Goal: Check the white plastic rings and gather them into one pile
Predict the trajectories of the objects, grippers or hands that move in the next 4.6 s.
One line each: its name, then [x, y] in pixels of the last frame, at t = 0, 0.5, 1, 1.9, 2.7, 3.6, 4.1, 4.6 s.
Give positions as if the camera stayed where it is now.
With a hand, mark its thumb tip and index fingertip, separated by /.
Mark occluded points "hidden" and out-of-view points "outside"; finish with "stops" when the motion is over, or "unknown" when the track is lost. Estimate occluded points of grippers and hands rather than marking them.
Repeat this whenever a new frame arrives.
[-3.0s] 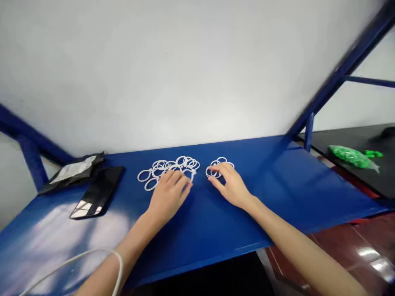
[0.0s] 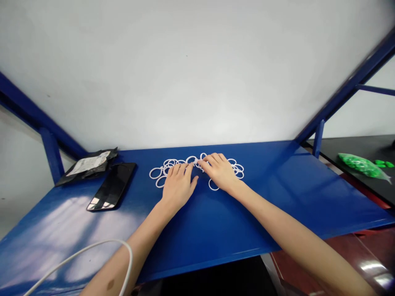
white plastic ring: [204, 158] [211, 183] [211, 183] [209, 181] [205, 186] [229, 167] hidden hidden
white plastic ring: hidden hidden hidden hidden hidden [178, 167] [207, 182] [207, 177]
left hand: [196, 175]/[195, 164] [213, 191]/[212, 178] [208, 191]/[207, 172] [203, 182]/[204, 183] [207, 191]/[207, 178] [183, 176]/[184, 178] [209, 190]/[209, 187] [207, 185]/[205, 184]
right hand: [204, 164]/[199, 164] [210, 189]/[210, 187] [213, 181]/[214, 183] [210, 187]/[206, 180] [213, 183]/[209, 183] [231, 166]/[228, 161] [211, 185]/[204, 182] [213, 184]/[207, 173]

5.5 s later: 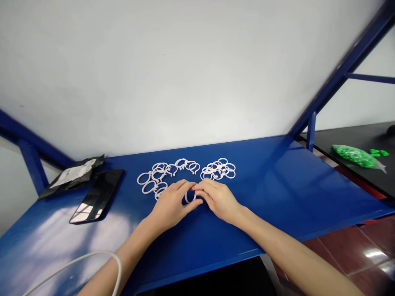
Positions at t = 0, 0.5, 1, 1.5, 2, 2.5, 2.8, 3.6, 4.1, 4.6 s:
white plastic ring: [190, 196] [193, 191] [194, 194] [194, 192] [194, 192] [192, 189] [193, 192] [209, 173] hidden hidden
white plastic ring: hidden hidden hidden hidden hidden hidden hidden hidden [178, 173] [193, 189]
left hand: [198, 199]/[196, 189] [195, 199]/[196, 182] [199, 201]/[197, 187] [198, 199]/[197, 183] [197, 198]/[197, 183] [197, 194]/[195, 180] [200, 198]/[195, 184] [180, 178]/[180, 166] [180, 177]/[181, 178] [198, 192]/[196, 181]
right hand: [198, 191]/[191, 191] [199, 187]/[194, 187] [200, 188]/[195, 189] [200, 185]/[195, 186] [202, 186]/[194, 186] [203, 184]/[195, 184] [203, 185]/[195, 187] [210, 172]/[208, 172] [208, 175]/[206, 172] [200, 185]/[198, 188]

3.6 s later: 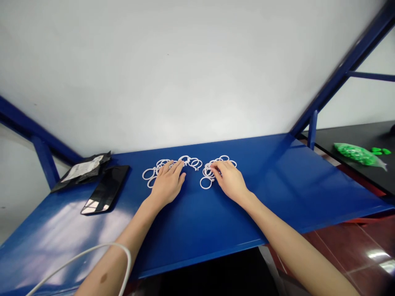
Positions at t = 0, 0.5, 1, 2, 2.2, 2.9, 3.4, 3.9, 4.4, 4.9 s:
white plastic ring: hidden [182, 170] [197, 184] [198, 189] [198, 190] [214, 168] hidden hidden hidden hidden
white plastic ring: hidden hidden [176, 165] [176, 165] [176, 165] [175, 169] [181, 170] [196, 173] [195, 175] [197, 177]
left hand: [183, 174]/[184, 163] [183, 173]/[184, 174] [201, 186]/[200, 176] [203, 192]/[203, 183] [204, 195]/[203, 183] [175, 172]/[180, 171] [183, 174]/[188, 171] [194, 180]/[193, 165] [198, 182]/[198, 168] [192, 177]/[195, 173]
right hand: [213, 168]/[211, 168] [211, 171]/[209, 168] [203, 180]/[201, 183] [201, 185]/[200, 189] [201, 185]/[200, 187] [214, 168]/[213, 170] [207, 175]/[204, 173] [202, 182]/[200, 183] [200, 184]/[199, 191] [203, 179]/[202, 179]

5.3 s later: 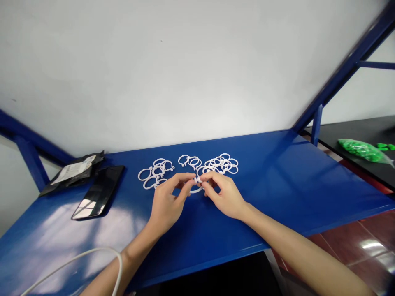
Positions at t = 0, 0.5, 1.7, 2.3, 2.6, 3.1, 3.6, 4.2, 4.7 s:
white plastic ring: [196, 185] [196, 188] [198, 193] [213, 171] hidden hidden hidden hidden hidden
white plastic ring: [184, 160] [184, 160] [184, 160] [184, 160] [181, 168] [192, 174] [198, 182] [200, 183] [200, 186]
left hand: [193, 180]/[195, 177] [196, 184]/[197, 182] [196, 188]/[197, 192] [185, 178]/[187, 163] [184, 175]/[186, 167] [190, 179]/[195, 177] [195, 182]/[195, 182] [196, 185]/[196, 184] [197, 186]/[196, 190]
right hand: [203, 182]/[198, 182] [202, 184]/[198, 185] [201, 192]/[199, 196] [210, 169]/[209, 172] [209, 170]/[209, 170] [203, 179]/[200, 171] [201, 183]/[196, 178] [202, 183]/[197, 184] [202, 187]/[198, 189]

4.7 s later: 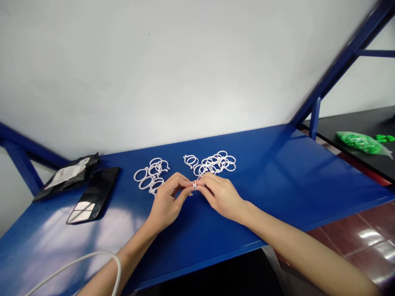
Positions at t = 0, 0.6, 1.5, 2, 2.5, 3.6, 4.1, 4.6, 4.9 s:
white plastic ring: [194, 186] [195, 187] [211, 169] hidden hidden hidden hidden hidden hidden
white plastic ring: [193, 162] [193, 162] [193, 162] [193, 162] [182, 162] [186, 179] [188, 183] [209, 160] [205, 154]
white plastic ring: [189, 159] [189, 159] [189, 159] [189, 159] [189, 159] [189, 159] [189, 159] [181, 162] [181, 172]
left hand: [193, 185]/[193, 189] [192, 186]/[192, 190] [172, 174]/[173, 167] [171, 174]/[171, 167] [171, 170]/[170, 166] [184, 179]/[185, 179] [184, 183]/[187, 187] [183, 178]/[189, 167] [184, 177]/[186, 176]
right hand: [198, 187]/[195, 189] [196, 188]/[195, 190] [209, 168]/[208, 170] [195, 170]/[195, 165] [179, 162]/[181, 164] [187, 180]/[187, 185] [187, 186]/[187, 191] [206, 165]/[205, 162] [199, 171]/[197, 170]

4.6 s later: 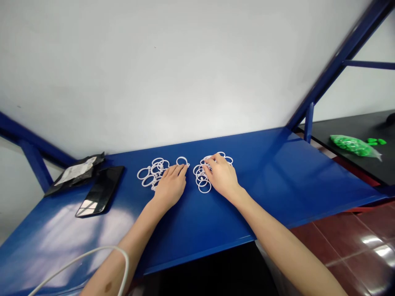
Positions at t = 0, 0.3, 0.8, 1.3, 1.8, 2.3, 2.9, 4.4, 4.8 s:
white plastic ring: [181, 162] [182, 171] [189, 176] [187, 177] [185, 179] [208, 165] hidden hidden hidden
white plastic ring: hidden hidden hidden hidden hidden [154, 171] [182, 176] [188, 177] [185, 180]
left hand: [183, 177]/[189, 167] [184, 176]/[186, 175] [187, 176]/[188, 176] [186, 177]/[186, 177] [182, 177]/[184, 178] [160, 171]/[158, 172] [180, 179]/[182, 184] [183, 178]/[183, 176] [181, 179]/[185, 181]
right hand: [205, 165]/[205, 162] [198, 170]/[197, 169] [191, 174]/[187, 173] [190, 177]/[186, 180] [187, 181]/[186, 182] [205, 164]/[205, 162] [189, 184]/[183, 173] [188, 178]/[186, 177] [188, 182]/[185, 181]

